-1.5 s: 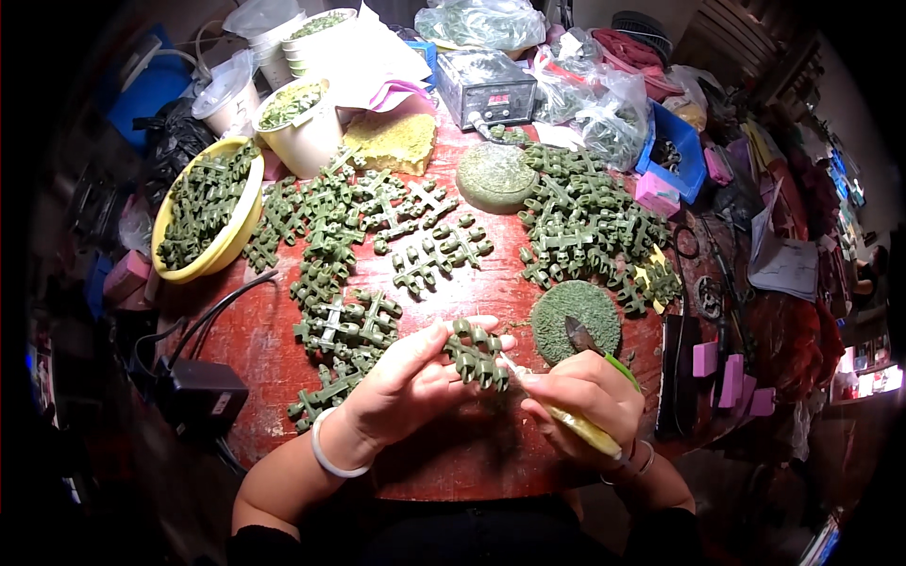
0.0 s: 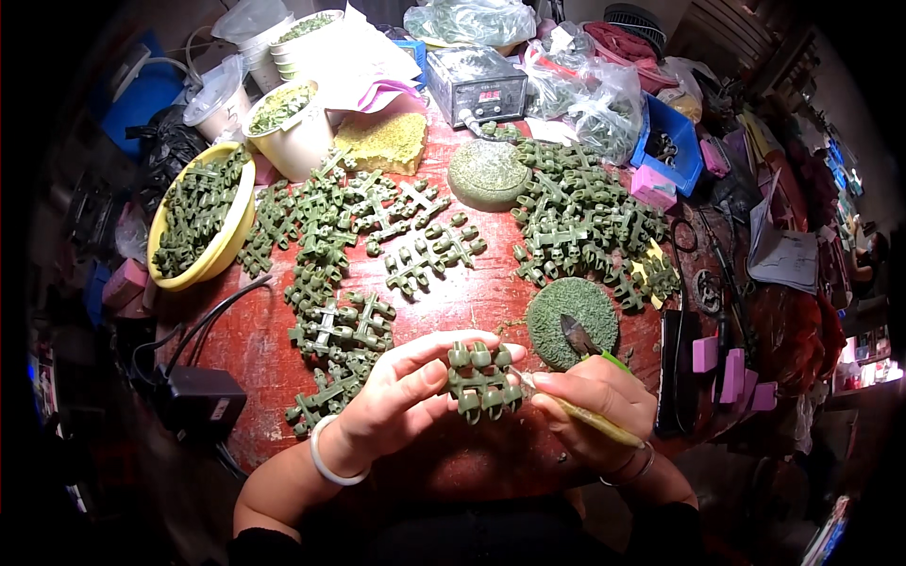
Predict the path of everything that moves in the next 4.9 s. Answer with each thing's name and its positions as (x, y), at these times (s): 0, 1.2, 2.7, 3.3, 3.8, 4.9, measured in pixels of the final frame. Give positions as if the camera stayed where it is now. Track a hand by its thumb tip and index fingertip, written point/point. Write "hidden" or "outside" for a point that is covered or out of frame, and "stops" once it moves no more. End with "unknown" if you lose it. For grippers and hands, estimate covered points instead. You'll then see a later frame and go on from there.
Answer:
yellow-handled craft knife: (580, 415) (553, 432) (604, 385) (588, 399) (571, 402) (569, 390)
green wax ring tree: (483, 381) (477, 366) (457, 355) (456, 363) (455, 361) (447, 367)
left hand: (441, 365)/(495, 334) (439, 342)/(483, 327) (404, 313)/(483, 322) (409, 313)/(489, 327) (407, 313)/(485, 324) (404, 314)/(478, 324)
right hand: (533, 400)/(537, 378) (525, 416)/(514, 397) (556, 390)/(567, 360) (537, 403)/(543, 372) (522, 407)/(527, 379) (535, 408)/(528, 378)

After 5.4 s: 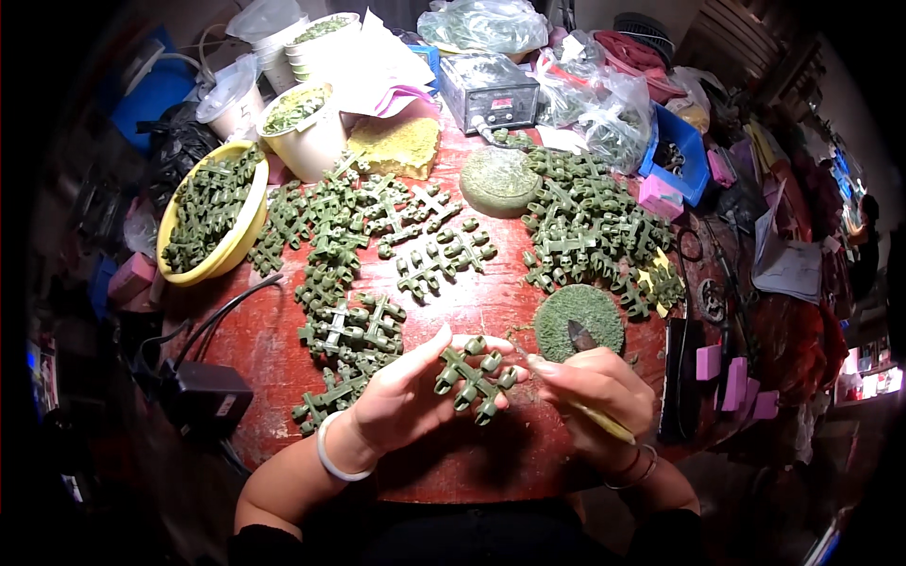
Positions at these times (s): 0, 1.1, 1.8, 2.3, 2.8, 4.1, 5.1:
yellow-handled craft knife: (583, 409) (544, 432) (556, 428) (561, 429) (555, 436) (551, 443) (547, 448)
green wax ring tree: (474, 378) (474, 401) (472, 413) (473, 421) (474, 416) (469, 403) (472, 407)
left hand: (440, 326)/(509, 344) (467, 340)/(509, 392) (474, 348)/(506, 412) (478, 355)/(504, 422) (477, 350)/(505, 415) (459, 331)/(499, 396) (467, 337)/(501, 399)
right hand: (534, 402)/(538, 373) (508, 446)/(496, 418) (519, 436)/(510, 414) (522, 436)/(515, 417) (508, 454)/(498, 419) (509, 443)/(495, 414) (503, 457)/(485, 432)

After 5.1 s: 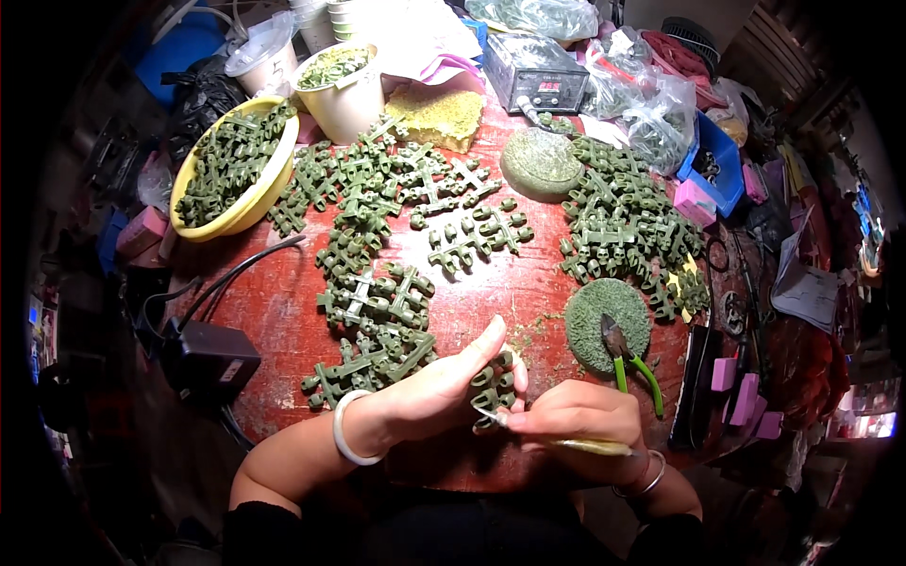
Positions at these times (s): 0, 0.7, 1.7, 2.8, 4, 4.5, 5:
yellow-handled craft knife: (569, 441) (588, 428) (608, 384) (682, 316) (571, 333) (606, 400) (602, 388)
green wax ring tree: (493, 392) (487, 377) (497, 390) (484, 396) (481, 373) (481, 373) hidden
green wax ring tree: hidden hidden (643, 271) (643, 271) (514, 327) (491, 304) (499, 314)
left hand: (494, 319)/(522, 386) (480, 302)/(520, 375) (488, 317)/(552, 355) (495, 344)/(522, 368) (502, 337)/(525, 330) (500, 335)/(511, 327) (507, 351)/(518, 316)
right hand: (522, 447)/(508, 421) (533, 430)/(531, 399) (567, 387)/(571, 357) (658, 283)/(662, 265) (548, 361)/(548, 334) (552, 382)/(565, 347) (553, 361)/(562, 323)

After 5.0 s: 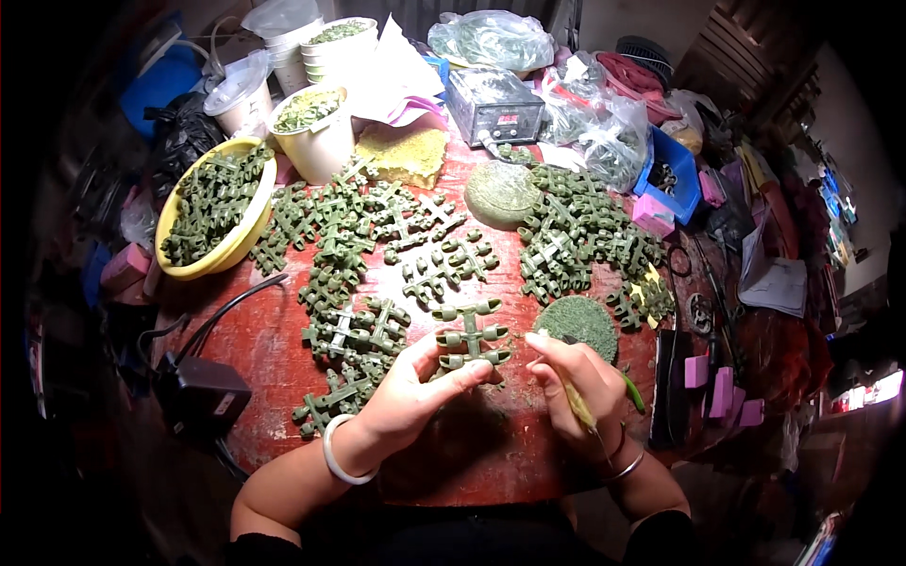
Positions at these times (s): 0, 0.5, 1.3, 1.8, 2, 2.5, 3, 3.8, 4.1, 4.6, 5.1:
yellow-handled craft knife: (575, 396) (574, 399) (594, 406) (573, 405) (575, 398) (590, 382) (583, 395) (578, 401) (573, 403) (569, 405) (560, 414)
green wax ring tree: (471, 335) (497, 376) (473, 388) (469, 386) (469, 388) (467, 386) (470, 377) (466, 376) stops
left hand: (483, 370)/(491, 337) (480, 386)/(492, 348) (500, 407)/(517, 380) (496, 397)/(511, 369) (492, 396)/(507, 367) (503, 401)/(516, 369) (493, 398)/(496, 376) (487, 388)/(491, 368) stops
right hand: (527, 376)/(531, 340) (527, 392)/(526, 378) (537, 390)/(530, 368) (525, 404)/(528, 377) (526, 403)/(527, 376) (537, 387)/(542, 360) (536, 402)/(539, 374) (544, 395)/(540, 377) (532, 406)/(528, 382) (532, 402)/(535, 376) (522, 411)/(527, 383)

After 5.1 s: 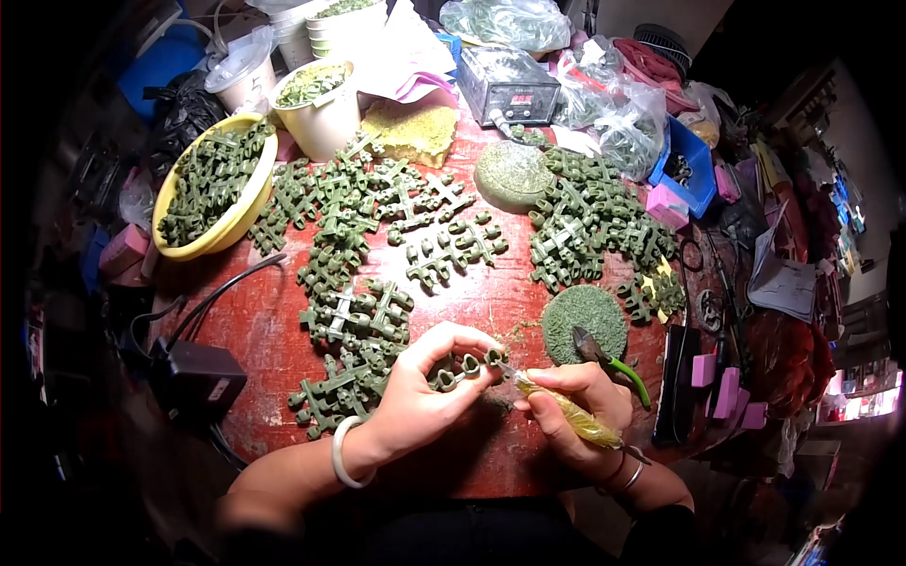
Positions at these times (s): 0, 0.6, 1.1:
right hand: (527, 404)/(534, 375) (521, 409)/(530, 381) (513, 414)/(520, 386)

